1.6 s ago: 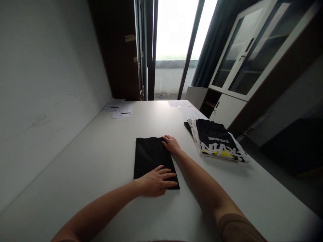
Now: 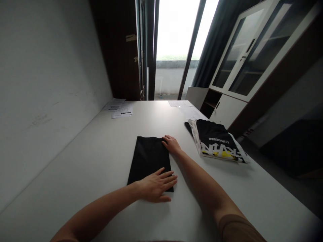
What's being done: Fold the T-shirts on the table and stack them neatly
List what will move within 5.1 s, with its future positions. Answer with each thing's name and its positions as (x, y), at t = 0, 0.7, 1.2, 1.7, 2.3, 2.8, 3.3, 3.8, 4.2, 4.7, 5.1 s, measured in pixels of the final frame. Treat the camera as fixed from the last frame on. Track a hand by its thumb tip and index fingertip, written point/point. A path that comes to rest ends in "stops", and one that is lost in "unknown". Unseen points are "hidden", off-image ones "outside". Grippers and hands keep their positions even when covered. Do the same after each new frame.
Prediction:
left hand: (173, 201)/(180, 182) (170, 196)/(180, 184) (170, 189)/(177, 179) (165, 179)/(170, 168) (166, 185)/(170, 176) (168, 189)/(170, 183) (168, 190)/(170, 189) (171, 195)/(170, 195) (169, 185)/(169, 183) (168, 187)/(174, 182) (169, 189)/(173, 186)

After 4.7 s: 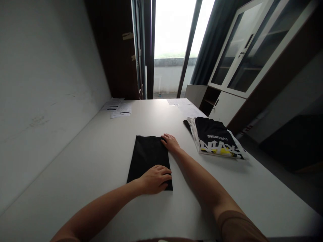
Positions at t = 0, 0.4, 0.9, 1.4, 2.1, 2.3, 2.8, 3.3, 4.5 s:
left hand: (167, 185)/(173, 180) (168, 187)/(172, 184) (169, 191)/(171, 189) (168, 191)/(168, 190) (170, 187)/(170, 188) (165, 177)/(168, 171) (169, 195)/(178, 184) (148, 152)/(148, 144) (149, 157)/(148, 148)

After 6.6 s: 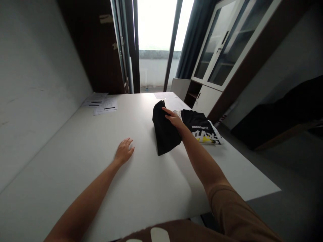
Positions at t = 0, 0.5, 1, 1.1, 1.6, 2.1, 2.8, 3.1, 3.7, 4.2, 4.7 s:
plain black T-shirt: (165, 128) (193, 116) (198, 125) (198, 126) (199, 126) (196, 126) (199, 128) stops
left hand: (133, 147)/(133, 140) (133, 148)/(134, 142) (133, 148)/(133, 142) (133, 148)/(133, 142) (133, 148)/(134, 142) (133, 149)/(134, 143) (133, 149)/(134, 143) (134, 149)/(135, 142) (138, 148)/(138, 138) stops
right hand: (165, 116)/(162, 108) (202, 106)/(203, 100) (210, 120)/(210, 115) (211, 121)/(210, 116) (207, 127)/(210, 125) (203, 123)/(205, 120) (182, 131)/(184, 126) (158, 145)/(157, 138) (144, 148)/(143, 137) (143, 150)/(142, 139) (144, 149)/(142, 140)

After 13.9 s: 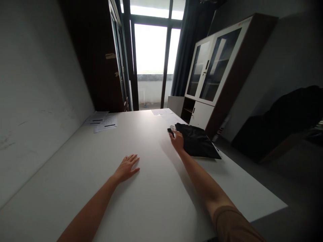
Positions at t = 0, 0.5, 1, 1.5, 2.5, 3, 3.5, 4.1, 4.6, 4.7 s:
plain black T-shirt: (197, 141) (199, 141) (129, 183) (115, 189) (26, 193) (64, 178) stops
black T-shirt with yellow and white print: hidden hidden (197, 142) (197, 140) (189, 135) (135, 166) (134, 164) (51, 183) (42, 188) (40, 189)
left hand: (139, 168)/(140, 158) (139, 168)/(140, 158) (116, 150)/(119, 149) (143, 161)/(141, 154) (39, 195)/(33, 202) (118, 157)/(119, 158) (153, 154)/(153, 148) (68, 168)/(69, 164) unknown
right hand: (171, 133)/(172, 130) (182, 129)/(182, 129) (140, 180)/(138, 181) (180, 135)/(179, 135) (164, 126)/(163, 125) (124, 202)/(122, 204) (167, 137)/(165, 140) (176, 134)/(176, 134) (179, 131)/(180, 131) (177, 129)/(177, 129)

